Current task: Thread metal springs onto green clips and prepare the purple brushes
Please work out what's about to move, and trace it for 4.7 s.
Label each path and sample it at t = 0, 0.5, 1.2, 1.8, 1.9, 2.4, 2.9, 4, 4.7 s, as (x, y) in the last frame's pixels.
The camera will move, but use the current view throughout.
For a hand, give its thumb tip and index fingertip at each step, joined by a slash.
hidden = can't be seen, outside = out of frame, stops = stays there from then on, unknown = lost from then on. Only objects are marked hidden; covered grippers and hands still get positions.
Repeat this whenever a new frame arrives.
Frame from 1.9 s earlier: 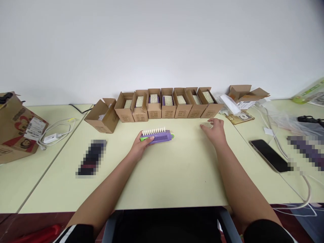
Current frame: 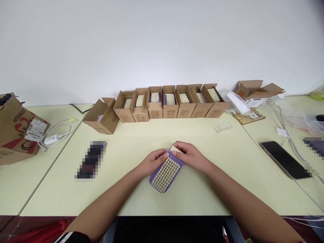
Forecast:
purple brush with cream bristles: (166, 172) (167, 172) (170, 181) (173, 187) (174, 186) (174, 196) (173, 194) (172, 189) (172, 192)
cream roller with green end: (175, 149) (174, 148) (175, 154) (174, 158) (174, 158) (173, 164) (175, 175) (175, 169) (175, 163)
left hand: (169, 155)/(170, 159) (169, 153)/(170, 160) (170, 159)/(170, 153) (171, 165)/(169, 158) (171, 165)/(169, 158) (170, 175)/(169, 165) (170, 176)/(167, 175) (166, 177)/(163, 172) (172, 185)/(174, 183)
right hand: (172, 152)/(173, 155) (172, 149)/(173, 153) (172, 156)/(176, 158) (172, 159)/(175, 162) (173, 159)/(176, 162) (172, 166)/(174, 168) (172, 181)/(176, 179) (169, 180)/(173, 177) (171, 165)/(172, 167)

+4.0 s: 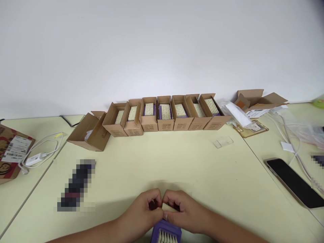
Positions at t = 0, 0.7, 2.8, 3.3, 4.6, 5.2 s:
purple brush with cream bristles: (167, 235) outside (151, 197) (145, 188) (153, 185) (133, 168)
cream roller with green end: (169, 208) (169, 202) (207, 139) (201, 139) stops
green U-shaped end cap: hidden hidden hidden hidden (168, 187) (181, 165)
left hand: (160, 216)/(157, 209) (165, 235)/(169, 224) (145, 170)/(145, 166) (137, 166)/(135, 164) (148, 166)/(145, 159) (128, 156)/(132, 151)
right hand: (163, 219)/(168, 213) (165, 202)/(167, 201) (195, 146)/(204, 136) (161, 192)/(162, 164) (165, 180)/(166, 169) (175, 171)/(179, 152)

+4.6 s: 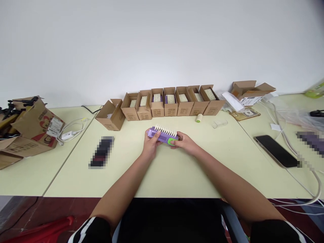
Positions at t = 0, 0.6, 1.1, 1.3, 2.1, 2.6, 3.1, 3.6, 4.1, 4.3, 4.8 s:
purple brush with cream bristles: (163, 136) (148, 129) (151, 131) (156, 133) (154, 136) (166, 147) (175, 157) (176, 160) stops
green U-shaped end cap: (173, 142) (182, 132) (191, 125) stops
metal spring with green clip: hidden (167, 130) (170, 134) (175, 138) (178, 123) (176, 123) (173, 127) (169, 134) stops
left hand: (158, 130)/(154, 129) (142, 126)/(144, 125) (146, 127)/(148, 127) (150, 128)/(152, 129) (149, 129)/(149, 128) (165, 135)/(165, 134) (173, 147)/(173, 141) (161, 126)/(164, 125) (166, 128)/(168, 124) (168, 131)/(172, 128) (165, 130)/(171, 133)
right hand: (171, 141)/(171, 137) (178, 138)/(181, 127) (179, 135)/(182, 120) (172, 142)/(171, 129) (185, 129)/(183, 129) (184, 130)/(183, 128) (181, 132)/(180, 130) (177, 139)/(172, 134) (166, 142)/(165, 141) (171, 139)/(169, 137) (170, 138)/(168, 134)

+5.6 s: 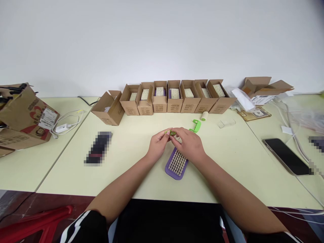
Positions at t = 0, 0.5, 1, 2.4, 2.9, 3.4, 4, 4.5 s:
thin metal tool: hidden hidden hidden hidden hidden hidden (260, 116) (240, 133)
left hand: (171, 132)/(175, 130) (171, 133)/(172, 129) (172, 135)/(171, 128) (168, 132)/(167, 128) stops

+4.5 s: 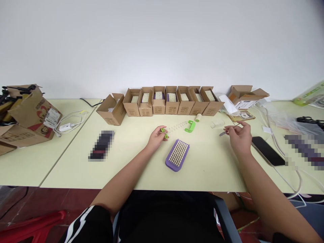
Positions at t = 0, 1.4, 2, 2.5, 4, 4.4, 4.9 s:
thin metal tool: (228, 130) (171, 133) (172, 132) (172, 132) (176, 132) (176, 133) (179, 133)
right hand: (229, 128)/(232, 124) (175, 135)/(174, 136) (175, 133)/(174, 134) (176, 134)/(175, 135) (178, 133)/(174, 133) (180, 135)/(177, 135) (181, 133)/(178, 135)

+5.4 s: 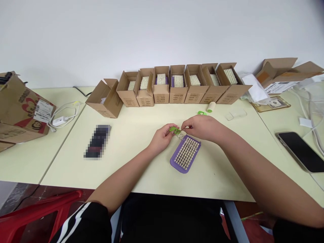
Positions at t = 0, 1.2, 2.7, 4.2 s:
thin metal tool: (184, 128) (182, 127) (178, 131) (180, 126)
left hand: (174, 132)/(178, 128) (174, 132)/(179, 128) (174, 131)/(176, 127) (168, 122)/(169, 121)
right hand: (188, 129)/(183, 132) (185, 128)/(181, 131) (183, 133)/(183, 136) (181, 129)/(177, 125)

